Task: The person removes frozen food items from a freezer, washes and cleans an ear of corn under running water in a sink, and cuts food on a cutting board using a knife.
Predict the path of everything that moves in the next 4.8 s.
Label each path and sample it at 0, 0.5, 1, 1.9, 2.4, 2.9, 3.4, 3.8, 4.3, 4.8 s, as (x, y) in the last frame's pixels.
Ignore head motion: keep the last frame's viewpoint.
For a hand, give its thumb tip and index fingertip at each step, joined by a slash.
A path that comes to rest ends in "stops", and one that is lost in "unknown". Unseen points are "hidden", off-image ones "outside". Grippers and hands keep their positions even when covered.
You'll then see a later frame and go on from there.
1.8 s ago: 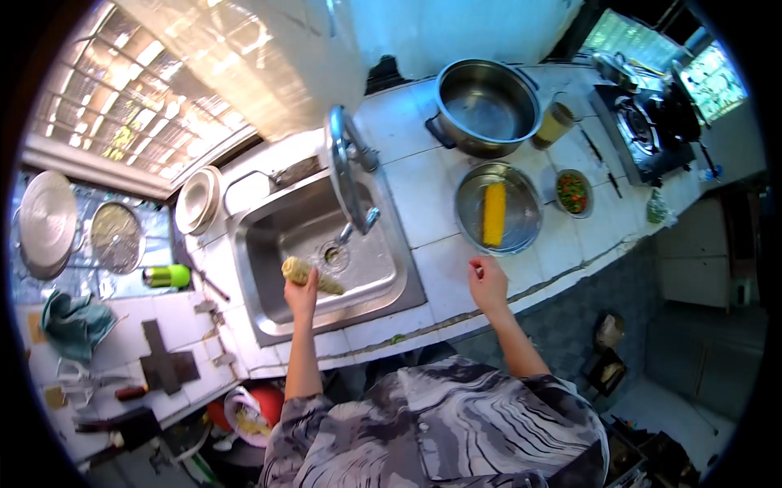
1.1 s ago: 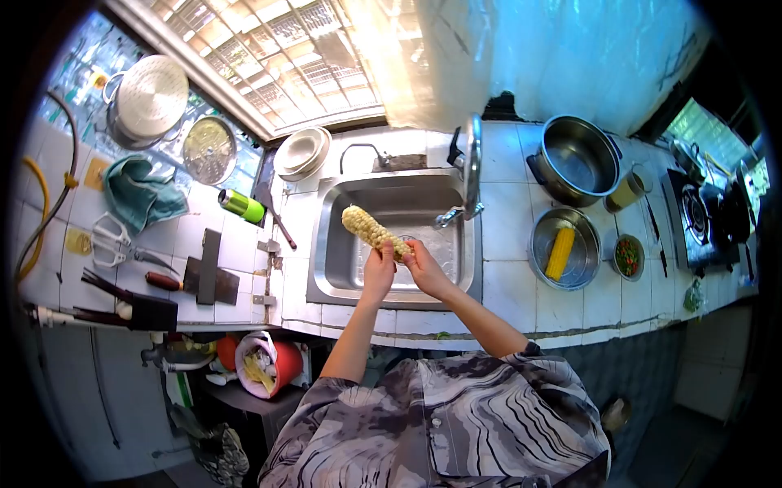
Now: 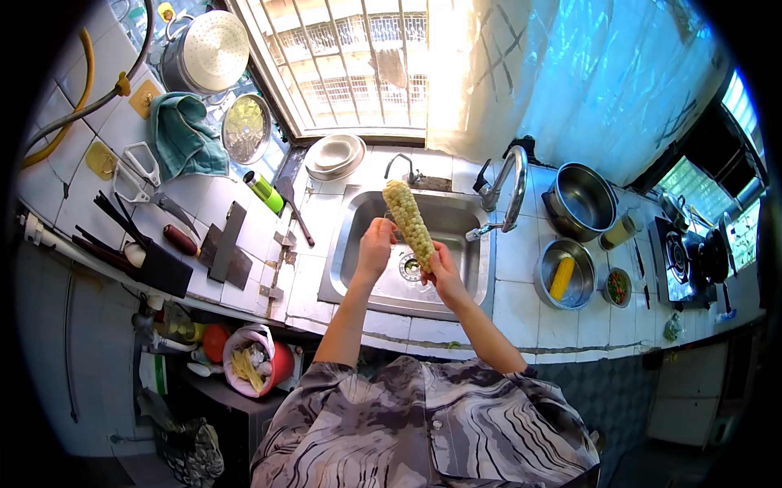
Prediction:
pale white corn cob: (411, 227) (412, 237) (422, 249) (413, 256) (420, 282) (458, 293) (552, 376) (560, 476) outside outside
yellow corn cob: (562, 277) (562, 277) (562, 277) (562, 277) (562, 277) (562, 277) (532, 383) (537, 467) outside outside
steel colander bowl: (566, 273) (566, 273) (566, 273) (566, 273) (566, 273) (562, 284) (552, 368) (561, 462) outside outside
left hand: (386, 220)/(391, 234) (333, 217)/(338, 238) (233, 358)/(226, 355) (295, 306)/(297, 301) (421, 271)/(425, 277) (460, 285)/(461, 290) (558, 375)/(556, 376) (561, 474)/(561, 468) outside outside
right hand: (433, 251)/(423, 245) (436, 257)/(425, 255) (442, 265)/(436, 266) (434, 270)/(428, 281) (528, 293)/(532, 301) (557, 312)/(556, 312) (528, 397)/(532, 398) (534, 480)/(539, 476) outside outside

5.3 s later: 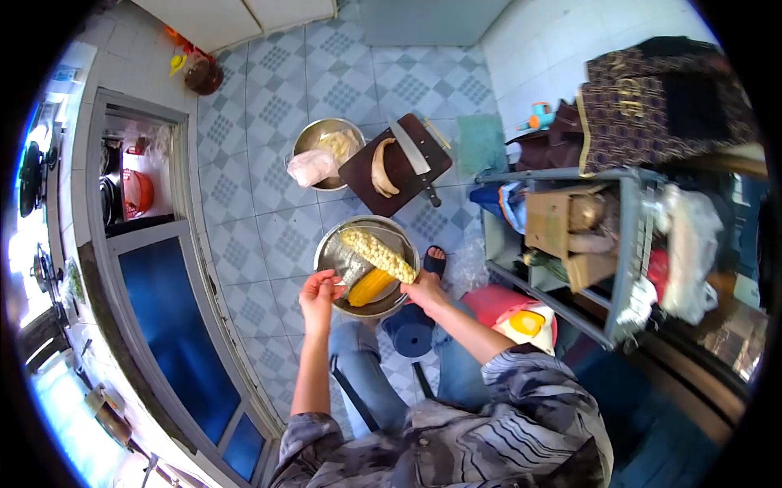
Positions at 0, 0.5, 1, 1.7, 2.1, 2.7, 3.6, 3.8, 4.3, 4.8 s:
pale white corn cob: (378, 255) (385, 235) (379, 235) (380, 261) (384, 267) (363, 265) (365, 247) (367, 241) (380, 249) (391, 231)
yellow corn cob: (370, 287) (393, 239) (387, 243) (392, 273) (396, 277) (376, 265) (378, 240) (380, 236) (391, 238) (398, 209)
steel colander bowl: (367, 266) (377, 244) (372, 246) (378, 276) (381, 281) (360, 272) (362, 248) (365, 243) (376, 248) (386, 225)
left hand: (330, 282)/(335, 275) (380, 245)/(382, 242) (367, 256)/(369, 251) (348, 283)/(332, 273) (353, 283)/(352, 271) (332, 285)/(331, 276) (334, 248)/(338, 238) (336, 241)/(342, 230) (348, 256)/(349, 246) (361, 252)/(361, 242)
right hand: (402, 286)/(403, 272) (407, 249)/(409, 241) (402, 254)/(401, 248) (405, 276)/(403, 273) (411, 278)/(409, 271) (413, 236)/(416, 233) (399, 238)/(401, 240) (405, 237)/(409, 238) (440, 232)/(442, 230) (425, 252)/(446, 235)

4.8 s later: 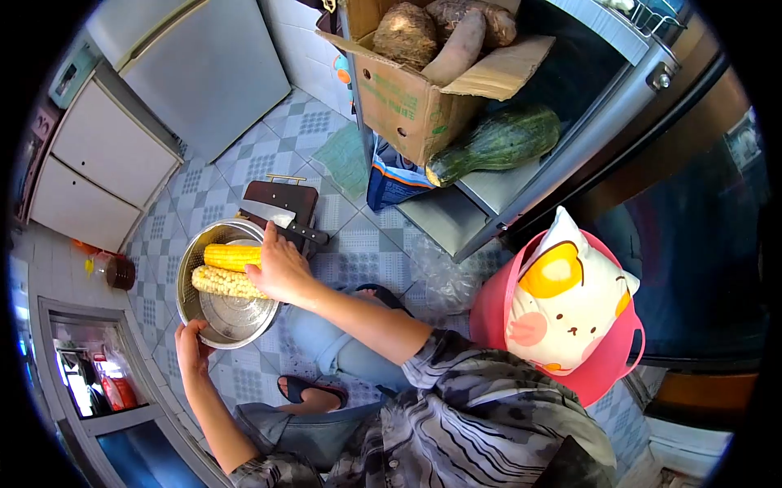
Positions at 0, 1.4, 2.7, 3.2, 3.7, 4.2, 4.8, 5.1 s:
pale white corn cob: (230, 283) (170, 387) (189, 382) (195, 385) (270, 338) (264, 342) (249, 350) (249, 350)
yellow corn cob: (235, 257) (160, 363) (179, 367) (185, 370) (265, 327) (261, 330) (241, 338) (241, 338)
steel colander bowl: (232, 284) (167, 390) (179, 376) (184, 379) (260, 332) (261, 343) (247, 349) (247, 349)
clear plastic bag: (442, 273) (231, 230) (273, 339) (268, 330) (309, 325) (271, 326) stops
left hand: (201, 326)/(203, 317) (175, 430)/(175, 422) (195, 413)/(196, 411) (200, 414)/(200, 411) (273, 362)/(272, 357) (270, 369)/(266, 368) (195, 317)/(199, 321) (140, 314)/(148, 317)
right hand: (254, 272)/(273, 233) (210, 349)/(200, 328) (279, 338)/(272, 329) (287, 374)/(281, 373) (311, 365)/(301, 362) (305, 375)/(298, 371) (264, 267)/(266, 261) (297, 179)/(310, 176)

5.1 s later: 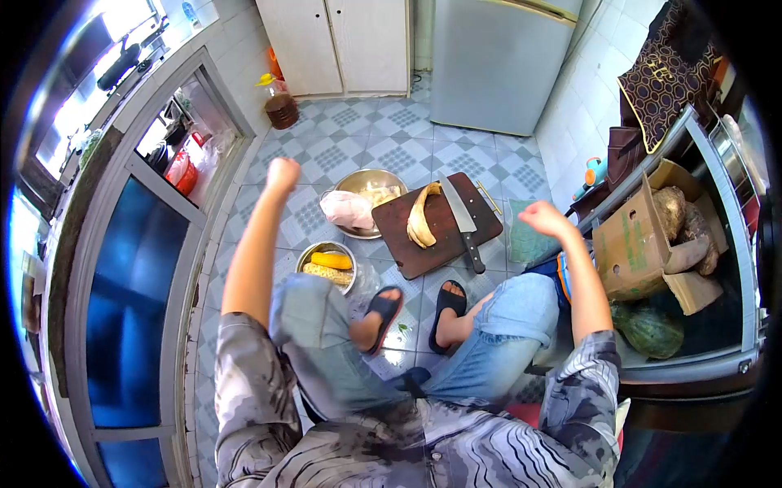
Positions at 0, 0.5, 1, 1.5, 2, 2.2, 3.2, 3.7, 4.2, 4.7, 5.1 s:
large black-handled kitchen knife: (462, 220) (462, 220) (457, 208) (473, 204) (452, 202) (448, 201) (439, 194) (439, 192) (442, 192) (448, 200) (441, 187)
long pale bamboo shoot piece: (419, 217) (419, 217) (421, 215) (438, 221) (436, 223) stops
left hand: (295, 161)/(297, 170) (288, 245)/(287, 240) (434, 211)/(418, 188) (443, 229)/(449, 202) (451, 215)/(449, 202) (451, 212)/(448, 203) stops
right hand: (520, 219)/(528, 225) (506, 257)/(507, 237) (466, 242)/(480, 215) (488, 237)/(493, 213) (468, 226)/(475, 217) (468, 229)/(473, 218) (456, 215)/(461, 209) (455, 214)/(459, 209) (456, 214)/(462, 214) (461, 225)/(467, 224) (456, 208)/(460, 210)

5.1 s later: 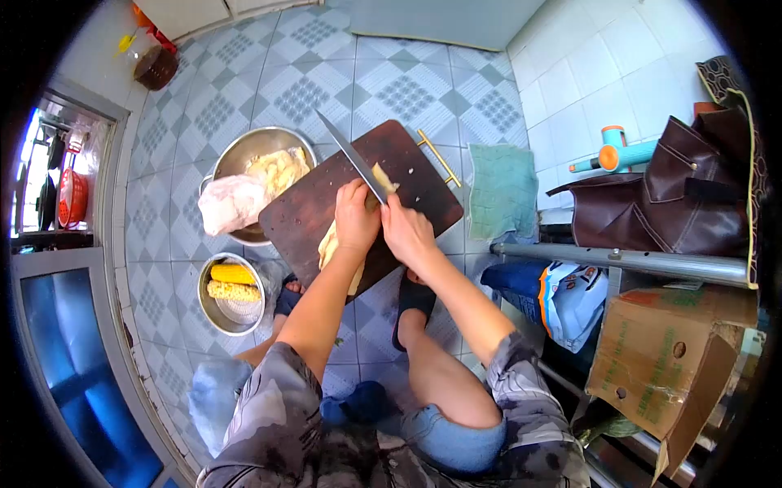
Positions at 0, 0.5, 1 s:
large black-handled kitchen knife: (359, 165) (372, 178) (385, 194)
right hand: (387, 209)/(394, 207) (397, 226)/(408, 222) (407, 243)/(418, 240)

